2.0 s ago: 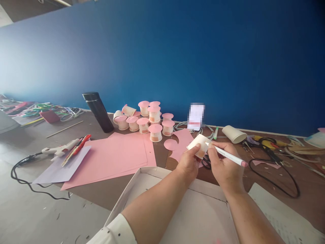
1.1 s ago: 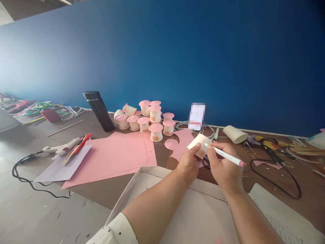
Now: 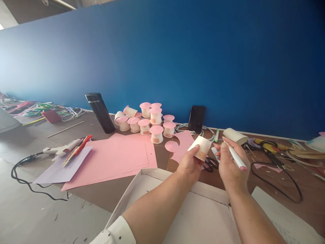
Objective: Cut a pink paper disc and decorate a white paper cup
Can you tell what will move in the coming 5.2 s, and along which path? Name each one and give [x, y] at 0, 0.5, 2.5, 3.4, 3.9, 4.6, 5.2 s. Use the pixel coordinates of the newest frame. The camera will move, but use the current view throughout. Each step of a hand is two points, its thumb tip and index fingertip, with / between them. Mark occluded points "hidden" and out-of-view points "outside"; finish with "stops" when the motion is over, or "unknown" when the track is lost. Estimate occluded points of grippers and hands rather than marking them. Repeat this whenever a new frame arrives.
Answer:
white paper cup: [201, 148] [193, 145] stops
white marker with pink end: [235, 156] [209, 133] hidden [219, 152] [218, 152] [221, 146] [219, 146]
left hand: [199, 144]/[200, 144] [192, 143]/[192, 143] [202, 144]/[202, 141] [198, 144]/[197, 145] [200, 144]/[201, 145] stops
right hand: [224, 142]/[222, 137] [205, 133]/[202, 124] unknown

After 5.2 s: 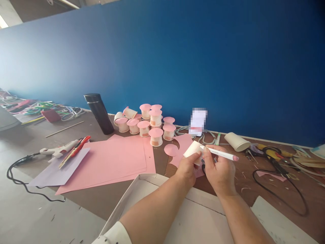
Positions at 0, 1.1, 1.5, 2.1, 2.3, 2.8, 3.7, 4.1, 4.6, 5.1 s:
white marker with pink end: [220, 153] [220, 153] [219, 153] [220, 154] [220, 154] [220, 153] [227, 156] [225, 156] [222, 155] [221, 154]
right hand: [206, 149]/[206, 148] [206, 150]/[206, 148] [206, 150]/[206, 148] [206, 150]/[207, 148] [206, 150]/[207, 148] [206, 150]/[207, 148] [211, 149]/[213, 147] [209, 150]/[211, 148] [207, 150]/[208, 148] [206, 150]/[207, 148]

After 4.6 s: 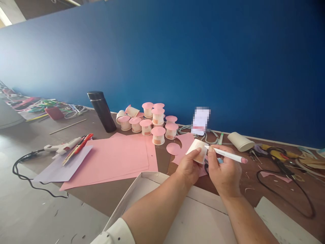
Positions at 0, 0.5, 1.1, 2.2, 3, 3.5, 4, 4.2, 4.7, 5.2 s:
white marker with pink end: [226, 154] [225, 154] [225, 154] [221, 154] [221, 154] [230, 156] [220, 155] stops
right hand: [211, 149]/[212, 147] [210, 149]/[211, 147] [210, 150]/[211, 148] [207, 150]/[207, 150] [206, 150]/[207, 150] [211, 150]/[212, 148] [205, 151]/[206, 149] stops

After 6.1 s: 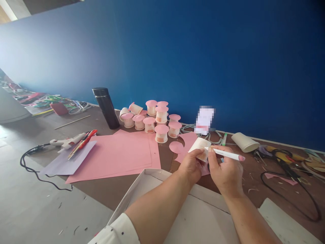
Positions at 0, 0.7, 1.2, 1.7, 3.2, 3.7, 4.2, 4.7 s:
white marker with pink end: [225, 153] [236, 155] [234, 154] [233, 154] [228, 153] [242, 156] [234, 155] [232, 155]
left hand: [205, 149]/[205, 148] [206, 149]/[205, 144] [208, 150]/[208, 145] [209, 150]/[208, 146] [208, 150]/[207, 147] [206, 149]/[204, 145] [210, 150]/[209, 146] [212, 151]/[210, 147]
right hand: [211, 150]/[212, 148] [218, 148]/[220, 146] [218, 148]/[219, 146] [217, 148]/[218, 146] [212, 150]/[213, 148] [223, 148]/[224, 146] [217, 148]/[218, 147] [215, 149]/[216, 147]

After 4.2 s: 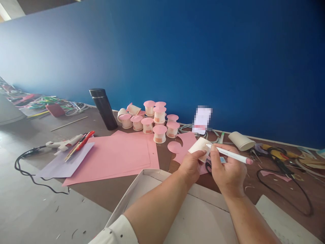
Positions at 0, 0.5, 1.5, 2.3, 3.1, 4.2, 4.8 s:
white marker with pink end: [230, 154] [228, 153] [227, 153] [228, 153] [233, 153] [223, 153] [240, 155]
left hand: [207, 150]/[206, 145] [209, 150]/[207, 146] [207, 150]/[206, 145] [204, 149]/[203, 144] [202, 148]/[201, 143] [213, 151]/[213, 148] [201, 146]/[200, 143]
right hand: [213, 148]/[215, 146] [212, 148]/[213, 147] [212, 148]/[213, 147] [213, 148]/[214, 147] [223, 143]/[225, 140] [213, 147]/[217, 143] [231, 145]/[231, 137]

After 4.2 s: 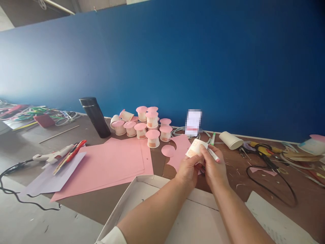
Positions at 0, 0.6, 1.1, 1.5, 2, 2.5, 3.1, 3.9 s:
white marker with pink end: [212, 153] [226, 155] [219, 157] [218, 156] [217, 155] [216, 156] [215, 156] [213, 156]
left hand: [202, 152]/[203, 149] [192, 148]/[191, 145] [194, 148]/[193, 144] stops
right hand: [203, 148]/[207, 144] [217, 146]/[218, 137] [204, 149]/[207, 147] [206, 149]/[207, 148] [205, 149]/[207, 148] [204, 149]/[205, 149] [204, 149]/[205, 149] [201, 150]/[203, 151]

